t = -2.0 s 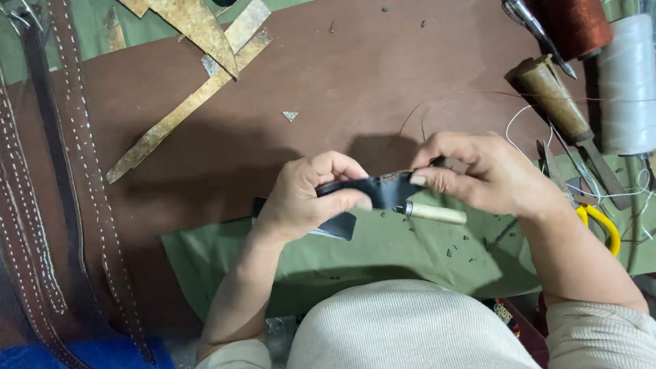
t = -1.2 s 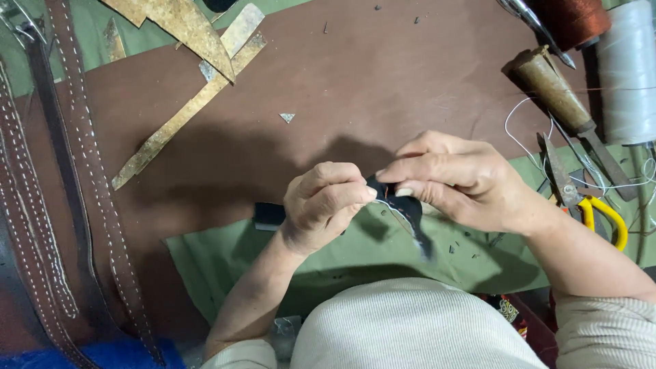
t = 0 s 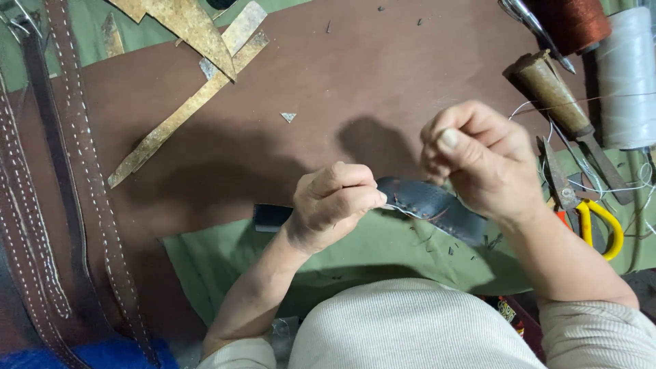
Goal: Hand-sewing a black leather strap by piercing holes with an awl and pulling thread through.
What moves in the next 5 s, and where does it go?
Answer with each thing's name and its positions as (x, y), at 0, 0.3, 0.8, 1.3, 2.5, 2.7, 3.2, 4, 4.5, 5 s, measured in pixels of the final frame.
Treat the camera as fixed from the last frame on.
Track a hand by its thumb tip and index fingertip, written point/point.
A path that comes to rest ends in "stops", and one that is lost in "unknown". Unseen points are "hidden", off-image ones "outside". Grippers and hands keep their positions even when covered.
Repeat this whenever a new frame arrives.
black leather strap: (395, 191) (393, 189) (389, 187) (389, 188) (373, 197) (379, 196) (372, 197) (379, 193) stops
reddish-brown sewing thread: (435, 213) (408, 185) (404, 178) (415, 192) (390, 182) (385, 180) (384, 200) (402, 187) (398, 198) (395, 190)
left hand: (369, 176)/(380, 194) (375, 176)/(386, 192) (370, 177)/(383, 191) (369, 179)/(378, 193) (356, 185)/(364, 205) (360, 182)/(369, 202) (351, 187)/(362, 204) (363, 181)/(372, 200) stops
right hand: (440, 145)/(434, 152) (412, 196)/(399, 179) (448, 146)/(435, 143) (474, 92)/(479, 98) unknown

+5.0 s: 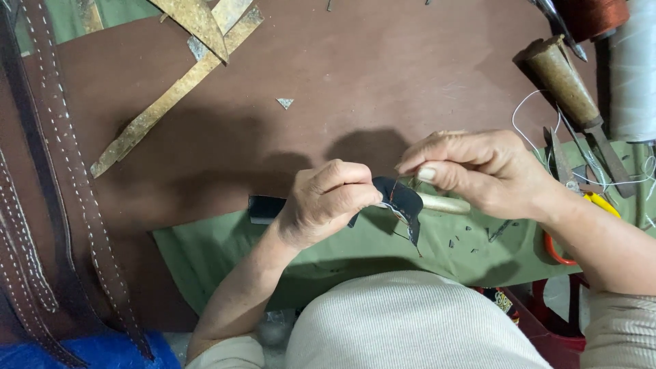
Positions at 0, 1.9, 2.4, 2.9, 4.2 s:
black leather strap: (384, 188) (347, 179) (348, 160) (370, 185) (345, 165)
reddish-brown sewing thread: (398, 182) hidden (490, 102) (523, 105) (554, 108)
left hand: (368, 177)/(375, 194) (336, 179)/(337, 180) (341, 167)/(336, 157) (358, 190)/(354, 183) (435, 135)/(431, 135)

